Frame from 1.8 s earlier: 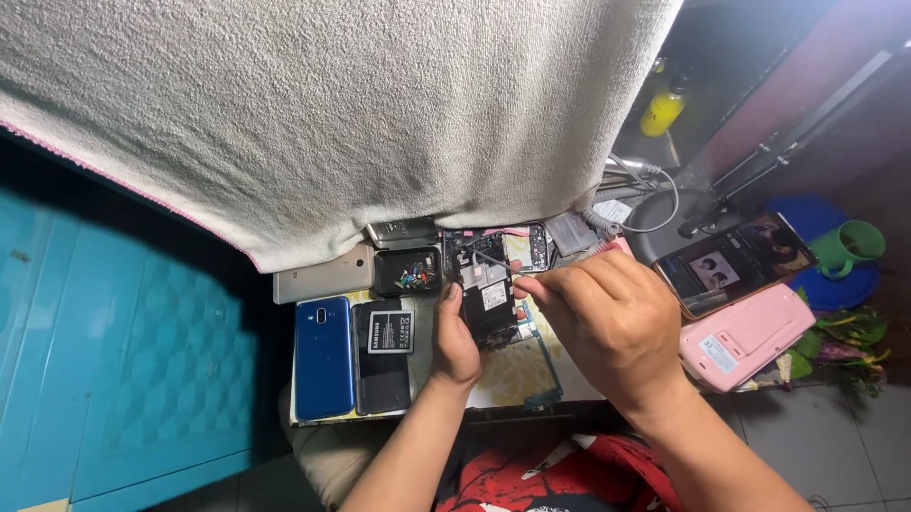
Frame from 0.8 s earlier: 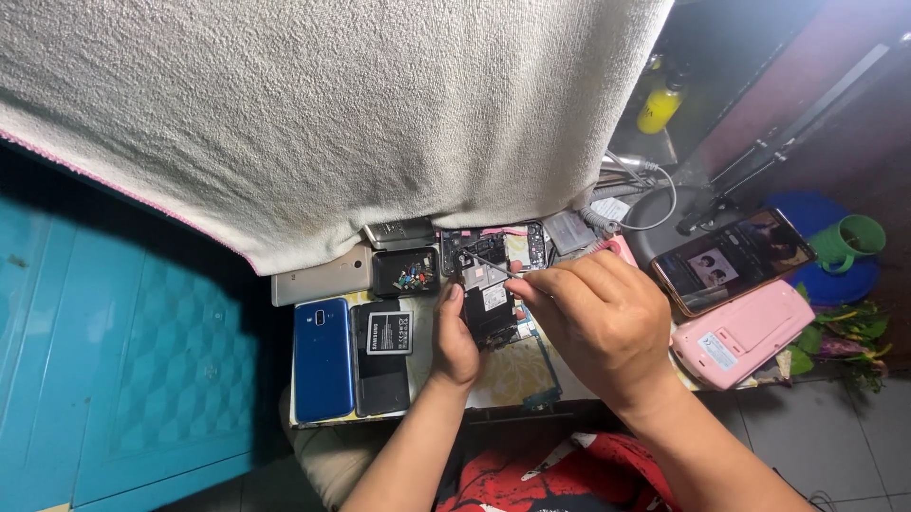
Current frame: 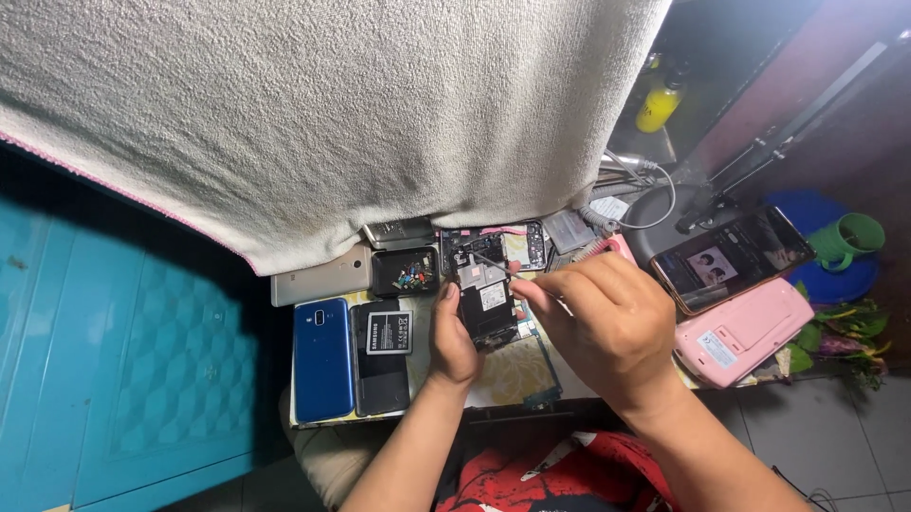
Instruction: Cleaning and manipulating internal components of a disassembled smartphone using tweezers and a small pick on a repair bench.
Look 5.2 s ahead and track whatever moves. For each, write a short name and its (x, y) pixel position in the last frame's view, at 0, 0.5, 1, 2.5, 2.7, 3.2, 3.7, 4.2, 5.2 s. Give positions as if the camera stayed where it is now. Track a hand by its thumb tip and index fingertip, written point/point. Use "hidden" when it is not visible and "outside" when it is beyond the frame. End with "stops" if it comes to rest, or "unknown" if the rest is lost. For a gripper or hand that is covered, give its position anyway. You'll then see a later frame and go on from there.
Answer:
black phone chassis with white label: (484, 290) (482, 293) (484, 294) (495, 343) (496, 346) (509, 369) (519, 372) (516, 362) (469, 347)
thin metal pick: (503, 269) (559, 246) (560, 245) (564, 310) stops
left hand: (452, 289)/(467, 270) (453, 287)/(481, 259) (455, 287)/(482, 260) (442, 317)/(538, 308) (441, 319)/(543, 310) (450, 343)/(557, 339) (464, 360)/(569, 352) (466, 332)/(568, 340) (425, 325)/(489, 298)
right hand: (527, 274)/(539, 288) (585, 244)/(582, 242) (575, 239)/(569, 236) (584, 337)/(605, 354) (568, 339)/(589, 347) (589, 297)/(566, 280) (560, 313)/(550, 280) (576, 304)/(539, 286) (589, 263)/(598, 274)

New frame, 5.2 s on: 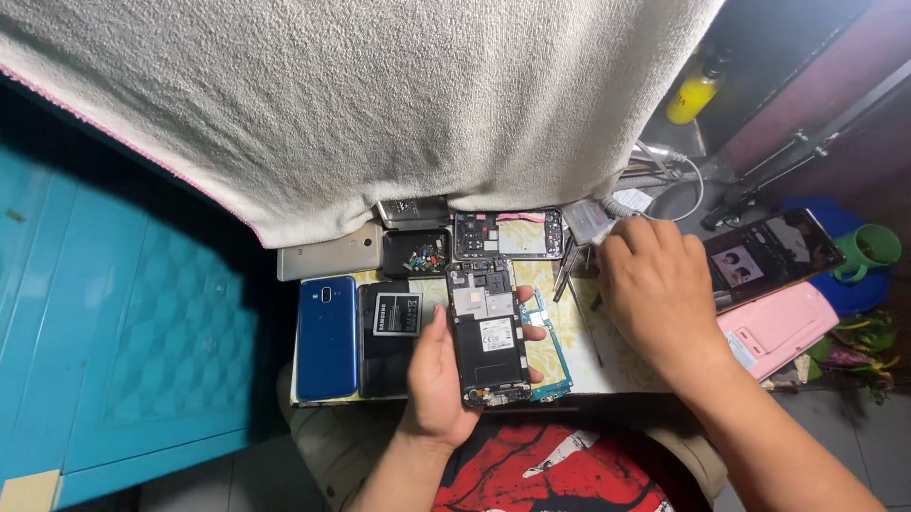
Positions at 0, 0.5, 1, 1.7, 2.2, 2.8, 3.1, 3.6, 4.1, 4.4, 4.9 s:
black phone chassis with white label: (487, 333) (515, 347) (518, 341) (519, 352) (495, 319) (458, 284) (486, 309) (506, 335) (513, 334) (507, 328) (471, 312)
small pink brush: hidden (556, 282) hidden hidden (507, 277) (514, 280) (518, 282) (547, 276) (558, 264) hidden hidden
left hand: (442, 306)/(509, 283) (475, 316)/(547, 320) (479, 317)/(497, 295) (485, 314)/(512, 270) (456, 289)/(506, 267) (415, 271)/(477, 243) (442, 289)/(498, 258) (470, 308)/(531, 302) (478, 301)/(538, 304) (471, 294)/(530, 299) (427, 288)/(487, 269)
right hand: (613, 254)/(621, 266) (573, 254)/(573, 255) (542, 259)/(550, 260) (501, 260)/(523, 274) (514, 275)/(531, 263) (488, 337)/(503, 334) (520, 289)/(540, 292) (528, 251)/(540, 249) (546, 235)/(560, 235) (550, 239)/(561, 239) (607, 280)/(610, 268)

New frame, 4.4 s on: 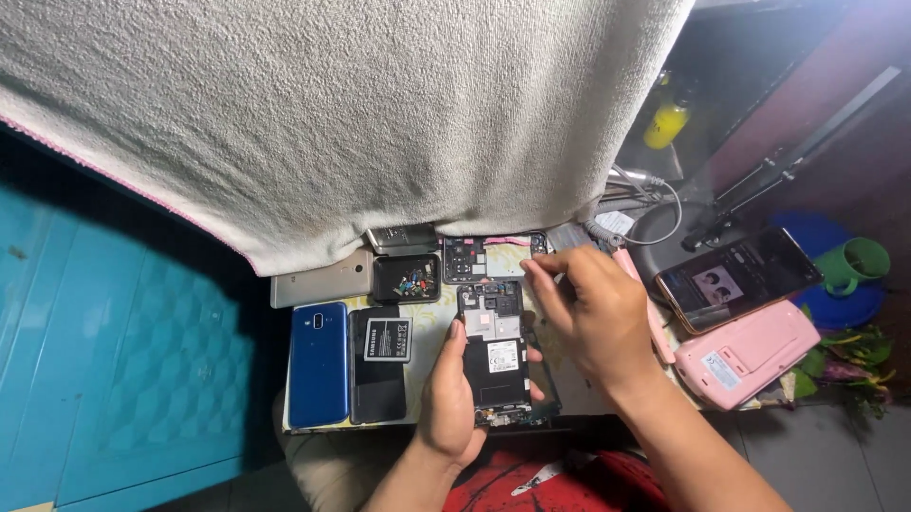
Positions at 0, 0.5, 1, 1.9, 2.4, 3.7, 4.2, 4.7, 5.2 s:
black phone chassis with white label: (494, 354) (459, 338) (458, 341) (465, 344) (489, 360) (488, 373) stops
small black screwdriver: (579, 319) (579, 319) (590, 308) (607, 290) (605, 304) hidden (561, 333) (547, 331) (547, 330)
left hand: (458, 322)/(516, 325) (416, 316)/(474, 295) (406, 327)/(465, 298) (414, 332)/(471, 300) (451, 338)/(483, 288) (445, 335)/(490, 298) (448, 340)/(502, 302) stops
right hand: (531, 268)/(541, 267) (591, 305)/(593, 293) (571, 300)/(577, 299) (625, 294)/(631, 299) (623, 304)/(621, 303) (591, 323)/(588, 309) (569, 345)/(573, 336) (556, 342)/(555, 332) (552, 340)/(554, 332)

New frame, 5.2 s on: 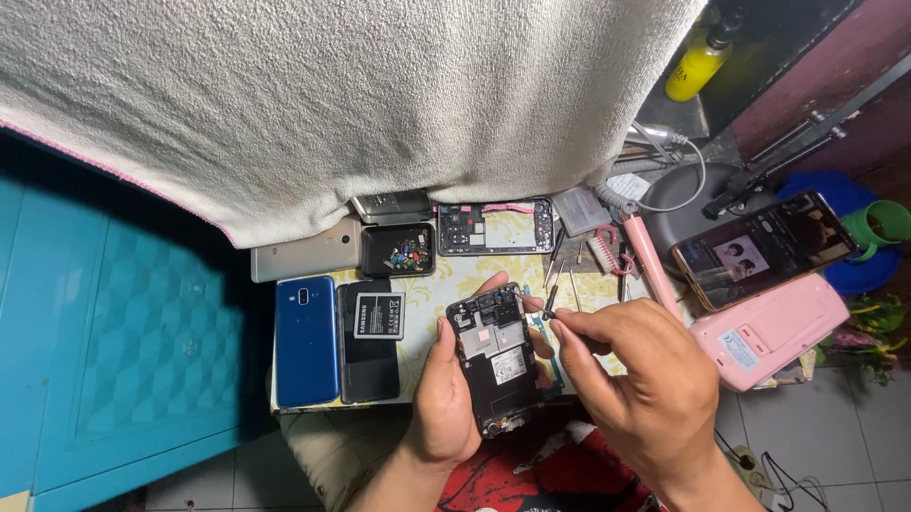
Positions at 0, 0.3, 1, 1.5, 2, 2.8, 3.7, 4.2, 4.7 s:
black phone chassis with white label: (495, 360) (493, 365) (478, 355) (454, 330) (435, 373) (491, 335) (520, 333) stops
blue circuit board: (545, 344) (545, 344) (545, 344) (545, 344) (485, 383) (557, 388) (553, 303) (532, 304) (527, 299)
small black screwdriver: (555, 316) (553, 312) (587, 303) (607, 290) stops
left hand: (446, 319)/(503, 279) (439, 314)/(503, 273) (423, 313)/(483, 268) (405, 306)/(429, 255) (378, 338)/(412, 303) (493, 322)/(458, 267) (485, 333)/(477, 284) (517, 344)/(481, 282) (517, 340)/(483, 283)
right hand: (561, 329)/(564, 319) (572, 329)/(567, 310) (603, 315)/(598, 304) (528, 376)/(557, 370) (586, 379)/(578, 362) (583, 443)/(582, 418) (546, 395)/(551, 380) (543, 405)/(542, 392) (542, 403)/(537, 394)

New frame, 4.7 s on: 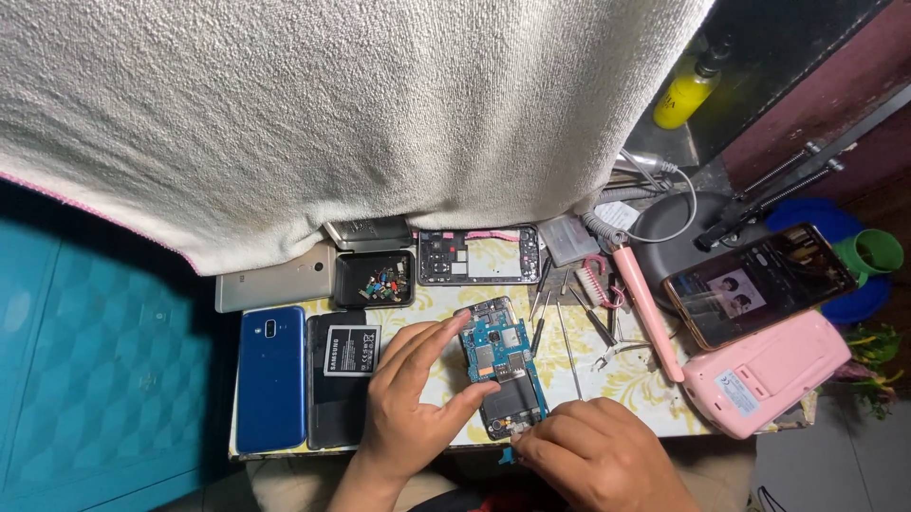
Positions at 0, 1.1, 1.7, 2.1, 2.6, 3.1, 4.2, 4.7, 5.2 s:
black phone chassis with white label: (503, 373) (497, 375) (497, 375) (497, 375) (497, 375) (497, 375) (497, 375) (478, 373) (477, 373)
blue circuit board: (503, 353) (496, 362) (490, 354) (479, 343) (472, 346) (477, 351) (501, 344) (481, 338) (473, 337)
left hand: (499, 382)/(461, 320) (492, 384)/(460, 341) (488, 378)/(448, 328) (469, 372)/(418, 321) (464, 371)/(414, 323) (469, 374)/(430, 324) (476, 387)/(432, 323) (444, 340)/(438, 316) (442, 339)/(440, 315)
right hand: (526, 451)/(521, 440) (524, 459)/(520, 448) (560, 402)/(546, 376) (551, 362)/(545, 337) (541, 385)/(531, 360) (530, 450)/(522, 406) (524, 464)/(565, 305) (506, 449)/(536, 301) (494, 452)/(514, 306)

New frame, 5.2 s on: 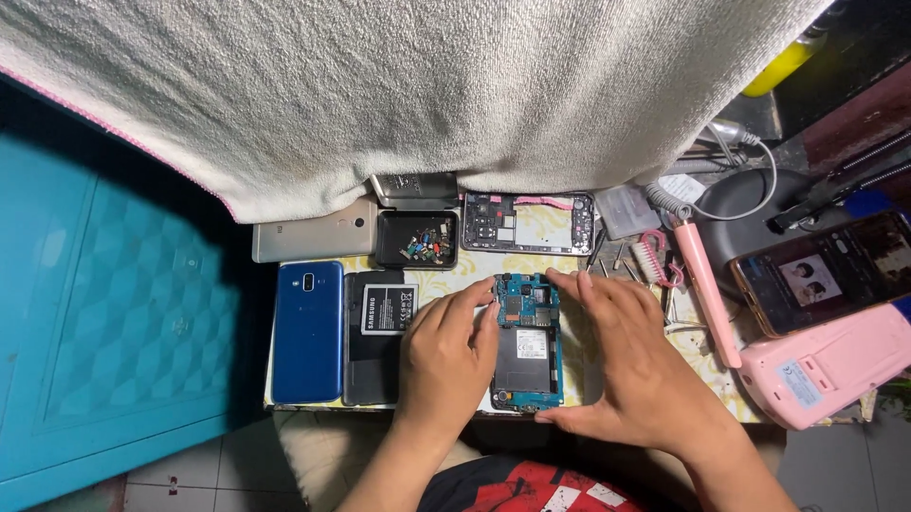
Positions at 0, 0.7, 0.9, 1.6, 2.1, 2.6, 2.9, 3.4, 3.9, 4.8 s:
left hand: (490, 307)/(491, 282) (489, 306)/(492, 286) (490, 307)/(494, 287) (487, 315)/(499, 293) (487, 315)/(498, 292) (484, 312)/(493, 293) (489, 314)/(493, 296) (495, 319)/(496, 299) (496, 317)/(495, 299) (491, 331)/(505, 309)
right hand: (537, 425)/(579, 277) (531, 429)/(557, 287) (527, 424)/(531, 316) (523, 428)/(532, 319) (523, 435)/(531, 314) (528, 423)/(524, 315) (533, 411)/(519, 317) (528, 422)/(522, 320) (526, 428)/(529, 343) (525, 403)/(535, 322)

